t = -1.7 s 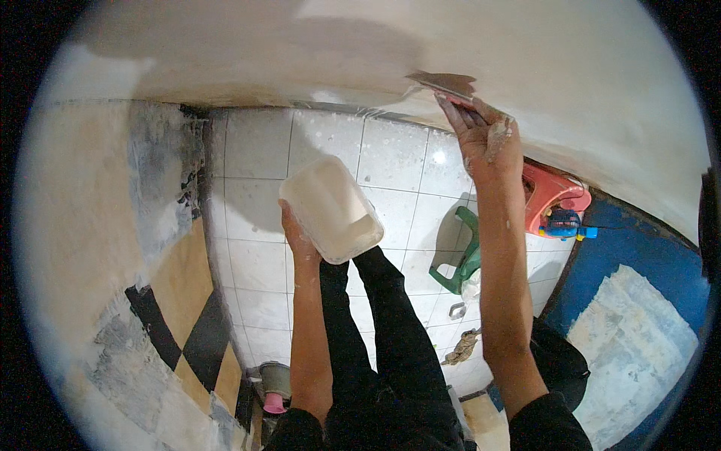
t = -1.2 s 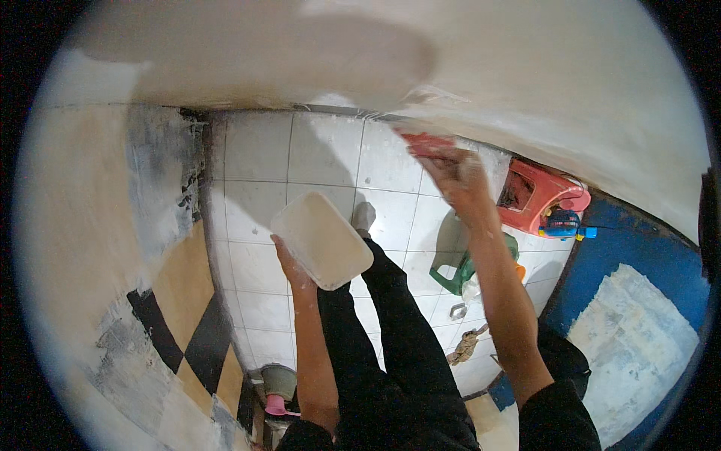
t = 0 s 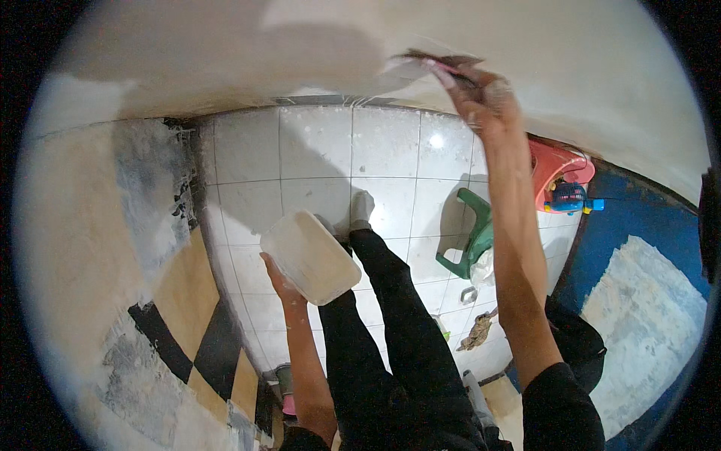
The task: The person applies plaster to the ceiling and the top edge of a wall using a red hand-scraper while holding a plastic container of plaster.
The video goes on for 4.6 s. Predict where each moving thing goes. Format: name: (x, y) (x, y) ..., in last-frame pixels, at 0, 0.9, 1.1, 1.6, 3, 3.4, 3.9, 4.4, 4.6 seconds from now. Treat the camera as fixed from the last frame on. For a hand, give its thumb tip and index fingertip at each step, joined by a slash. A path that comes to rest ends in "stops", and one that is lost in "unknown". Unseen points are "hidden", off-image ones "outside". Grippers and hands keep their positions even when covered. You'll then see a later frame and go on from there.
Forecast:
red hand scraper: (446, 68) (474, 84) (413, 126) (437, 66) (415, 90) (390, 132) (389, 92) (403, 107) (405, 79)
white plastic plaster container: (310, 258) (318, 261) (315, 261) (322, 263) (321, 268) (319, 271) (318, 272) (322, 266) (319, 276)
left hand: (262, 256)/(280, 235) (271, 257)/(291, 235) (268, 260)/(286, 238) (271, 261)/(291, 238) (272, 269)/(289, 248) (269, 274)/(285, 254) (270, 274)/(287, 255) (271, 271)/(288, 251) (270, 281)/(286, 260)
right hand: (465, 71)/(455, 61) (507, 105)/(487, 95) (449, 125)/(431, 121) (474, 74)/(453, 64) (433, 88)/(420, 84) (402, 129)/(391, 126) (404, 90)/(390, 86) (414, 102)/(403, 93) (419, 88)/(405, 81)

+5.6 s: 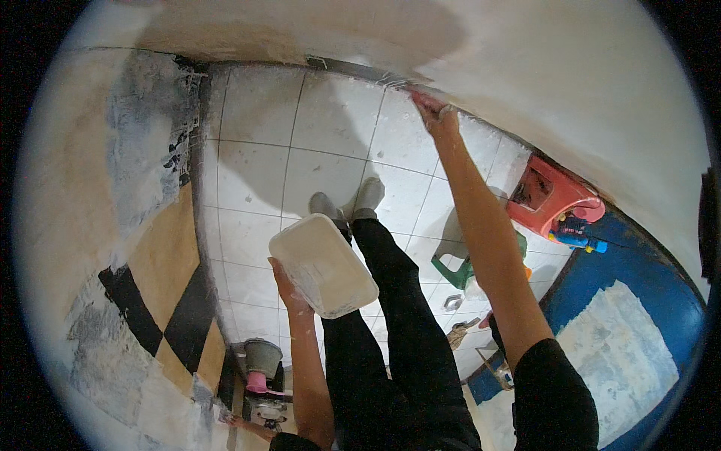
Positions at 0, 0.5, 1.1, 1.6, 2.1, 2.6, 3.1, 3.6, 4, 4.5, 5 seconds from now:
red hand scraper: (425, 100) (460, 83) (476, 90) (513, 92) (481, 142) (506, 142) (560, 134) (452, 95) (475, 123) (469, 110) (456, 99)
white plastic plaster container: (323, 266) (320, 263) (314, 270) (323, 265) (323, 274) (352, 282) (377, 278) (371, 272) (385, 271) (380, 274) (386, 274)
left hand: (267, 263)/(285, 241) (260, 257)/(283, 234) (260, 261)/(285, 239) (265, 255)/(288, 231) (264, 263)/(286, 236) (302, 274)/(322, 251) (323, 278)/(340, 254) (327, 272)/(339, 251) (338, 270)/(349, 250) (337, 272)/(347, 253) (341, 272)/(354, 252)
right hand: (438, 91)/(422, 85) (478, 97)/(465, 87) (503, 98)/(490, 90) (535, 108)/(520, 95) (495, 132)/(482, 121) (526, 151)/(517, 136) (563, 151)/(553, 135) (473, 89)/(458, 81) (487, 134)/(479, 122) (479, 121)/(468, 110) (475, 101)/(463, 92)

